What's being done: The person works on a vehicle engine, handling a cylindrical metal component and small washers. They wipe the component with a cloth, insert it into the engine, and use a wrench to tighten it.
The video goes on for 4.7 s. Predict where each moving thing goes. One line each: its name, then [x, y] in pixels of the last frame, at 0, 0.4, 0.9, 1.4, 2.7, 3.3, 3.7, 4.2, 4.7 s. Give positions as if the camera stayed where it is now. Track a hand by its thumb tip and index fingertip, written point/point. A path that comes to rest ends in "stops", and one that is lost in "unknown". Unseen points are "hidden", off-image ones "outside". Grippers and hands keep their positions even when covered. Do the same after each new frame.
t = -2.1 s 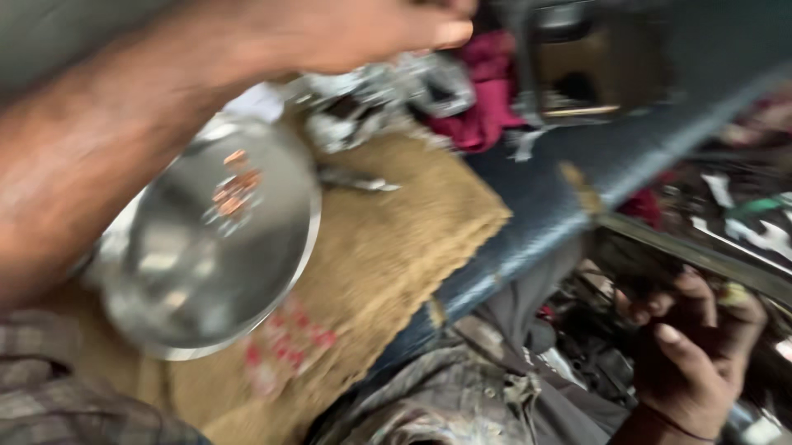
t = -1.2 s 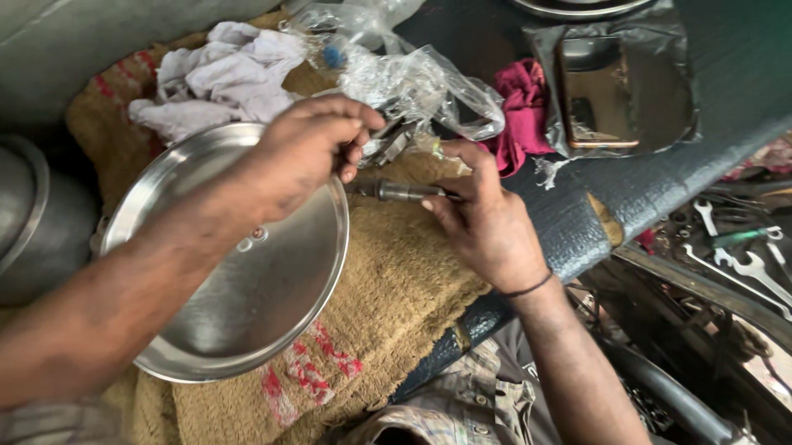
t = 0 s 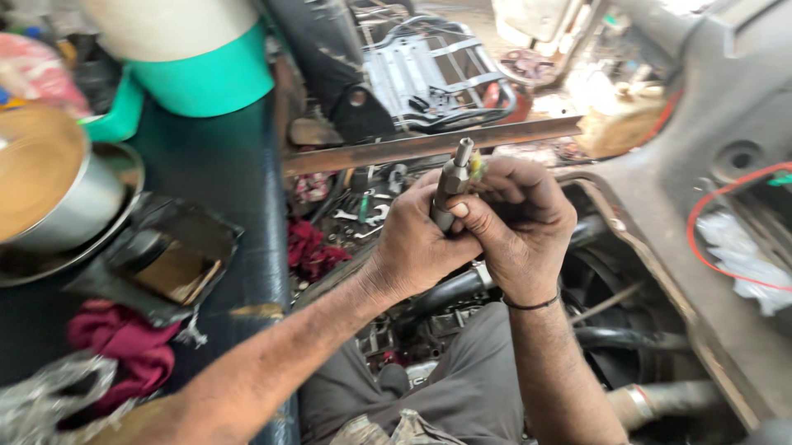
steel fuel injector: [448, 198] [447, 206] [464, 231] [468, 197] [443, 197] [460, 193] [451, 193] [450, 219] [456, 216]
left hand: [485, 232]/[478, 197] [479, 245]/[477, 201] [440, 235]/[479, 221] [464, 223]/[472, 199] [430, 204]/[449, 207] [444, 205]/[459, 212] [431, 195]/[452, 214] [425, 201]/[461, 211] [433, 202]/[457, 226]
right hand: [458, 202]/[488, 165] [449, 214]/[488, 173] [471, 222]/[483, 172] [475, 201]/[486, 160] [460, 213]/[512, 139] [459, 215]/[535, 158] [483, 216]/[544, 170] [480, 224]/[480, 174] [515, 220]/[484, 184]

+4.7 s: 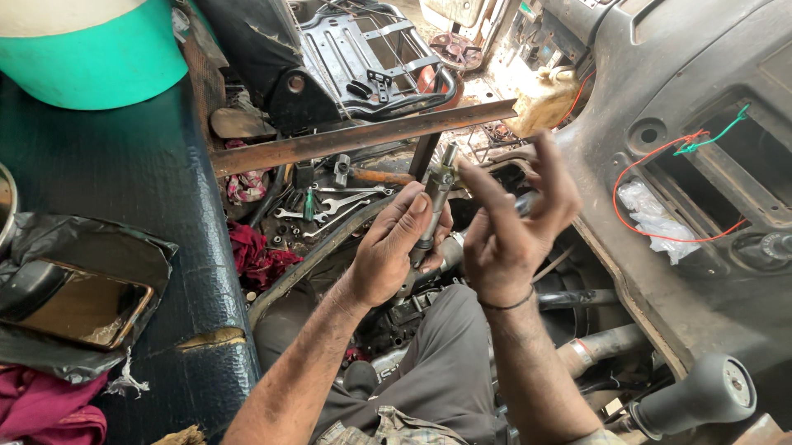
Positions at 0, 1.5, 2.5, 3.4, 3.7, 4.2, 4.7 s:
steel fuel injector: [433, 208] [432, 220] [454, 264] [426, 203] [429, 203] [434, 217] [452, 205]
left hand: [418, 199]/[443, 220] [463, 256]/[458, 233] [456, 330]/[436, 303] [425, 228]/[417, 208] [431, 229]/[420, 211] [460, 251]/[454, 222] [454, 231]/[460, 210]
right hand: [500, 208]/[468, 175] [458, 228]/[455, 172] [487, 265]/[461, 146] [425, 241]/[492, 173] [421, 233]/[466, 163] [451, 218]/[468, 165] [466, 215]/[472, 171]

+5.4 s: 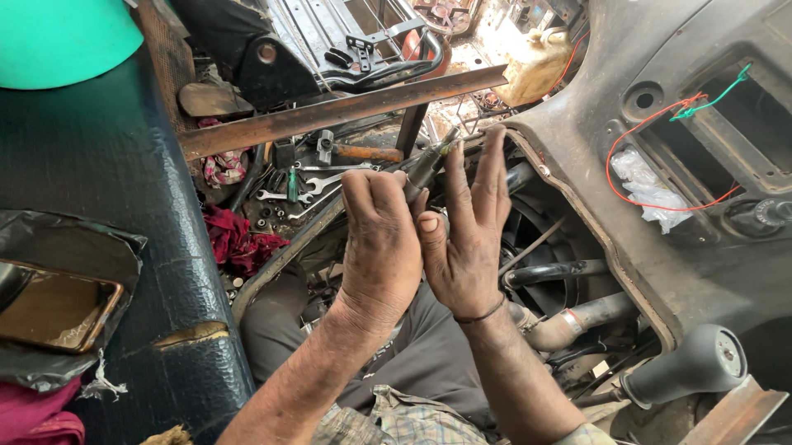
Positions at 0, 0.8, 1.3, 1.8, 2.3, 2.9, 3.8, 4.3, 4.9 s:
steel fuel injector: [418, 176] [394, 213] [417, 221] [426, 197] [440, 209] [441, 224] [425, 230] [420, 225] [430, 203]
copper washer: hidden [410, 201] [444, 201] [473, 163] [468, 176] [467, 188] [438, 193] [428, 166] [438, 154]
left hand: [416, 201]/[394, 177] [392, 175]/[434, 155] [425, 201]/[459, 173] [436, 216]/[444, 202] [446, 231]/[456, 219] [442, 253]/[457, 246] [429, 259]/[446, 254] [411, 204]/[438, 214] [445, 201]/[442, 189]
right hand: [423, 212]/[460, 143] [423, 216]/[469, 142] [443, 211]/[486, 152] [476, 180]/[503, 108] [486, 184]/[475, 129] [474, 206]/[475, 136] [451, 222]/[473, 105] [445, 215]/[472, 133] [455, 204]/[502, 135]

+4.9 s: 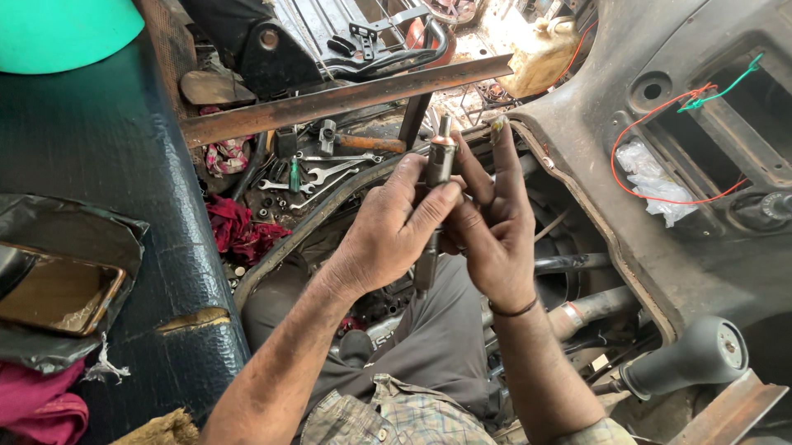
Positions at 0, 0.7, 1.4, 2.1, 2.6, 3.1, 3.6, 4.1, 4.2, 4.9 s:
steel fuel injector: [434, 192] [429, 177] [446, 210] [430, 168] [414, 157] [439, 190] [435, 155] [433, 176] [440, 179] [451, 152]
copper washer: [443, 142] [444, 147] [464, 169] [447, 134] [428, 124] [453, 150] [446, 127] [454, 110] [466, 115] [472, 118]
left hand: [450, 189]/[447, 178] [447, 192]/[418, 178] [423, 185]/[466, 226] [448, 176]/[429, 148] [426, 169]/[421, 158] [428, 181]/[460, 195] [437, 173]/[447, 162] [403, 150]/[451, 158] [403, 153]/[450, 162] [424, 181]/[385, 121]
right hand: [460, 193]/[508, 123] [457, 208]/[546, 141] [476, 192]/[519, 80] [453, 190]/[544, 149] [460, 201]/[588, 148] [460, 214]/[536, 123] [508, 223]/[578, 144] [475, 184]/[478, 159] [475, 181]/[464, 158] [486, 185]/[441, 160]

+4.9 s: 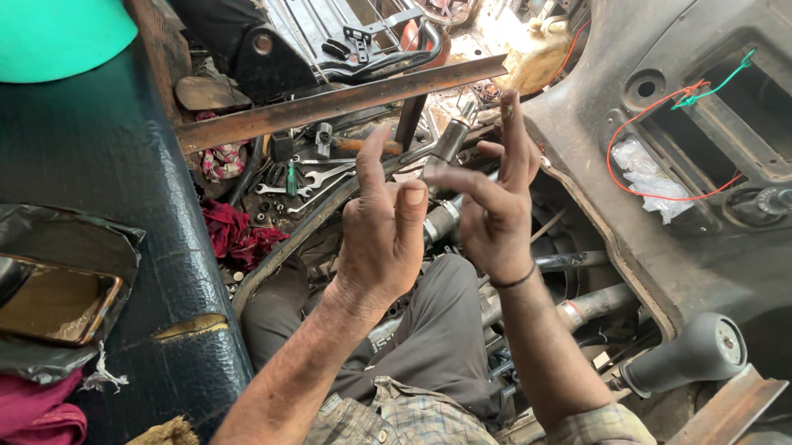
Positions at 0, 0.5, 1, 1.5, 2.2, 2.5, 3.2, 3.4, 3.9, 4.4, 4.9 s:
steel fuel injector: [443, 155] [428, 178] [426, 174] [442, 185] [466, 167] [456, 185] [445, 184] [435, 170] [452, 173] [446, 182] [458, 170]
copper washer: [463, 120] [453, 111] [454, 105] [479, 117] [489, 142] [496, 132] [477, 126] [459, 114] [476, 130] [471, 130] [483, 134]
left hand: [416, 184]/[377, 124] [349, 154]/[409, 142] [341, 143]/[466, 151] [355, 152]/[457, 131] [443, 199]/[386, 121] [385, 178]/[411, 128] [365, 150]/[451, 149] [379, 160]/[417, 134] [428, 194]/[416, 132] [403, 194]/[423, 136] [436, 184]/[406, 127]
right hand: [480, 186]/[434, 162] [465, 185]/[448, 171] [460, 185]/[458, 184] [453, 191]/[445, 190] [487, 187]/[453, 172] [488, 191]/[467, 123] [463, 181]/[453, 128] [464, 169]/[489, 122] [470, 168]/[491, 123] [457, 178]/[483, 142] [470, 176]/[499, 122]

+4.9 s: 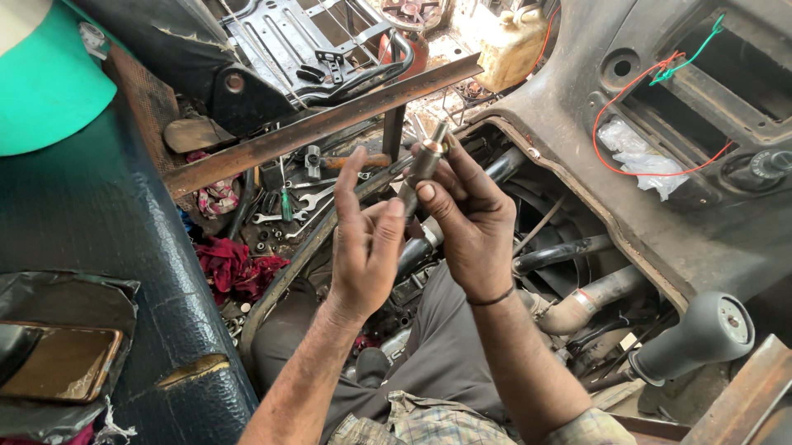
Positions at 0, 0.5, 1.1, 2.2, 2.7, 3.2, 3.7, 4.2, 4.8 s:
steel fuel injector: [415, 185] [405, 178] [444, 205] [372, 162] hidden hidden hidden [158, 146] [264, 138]
copper washer: [433, 147] [436, 130] [468, 156] hidden hidden hidden hidden [124, 64] [261, 80]
left hand: [394, 202]/[357, 149] [414, 203]/[336, 151] [417, 216]/[407, 169] [383, 182]/[335, 140] [65, 174]/[104, 186] [80, 155]/[9, 135] [82, 154]/[16, 133] [106, 164]/[101, 113] [249, 169]/[187, 126]
right hand: [427, 189]/[449, 133] [438, 178]/[459, 137] [569, 118]/[471, 92] [530, 200]/[498, 125] [344, 182]/[337, 164] [345, 147]/[323, 115] [315, 168]/[318, 127] [315, 216]/[321, 192] [316, 169]/[290, 117]

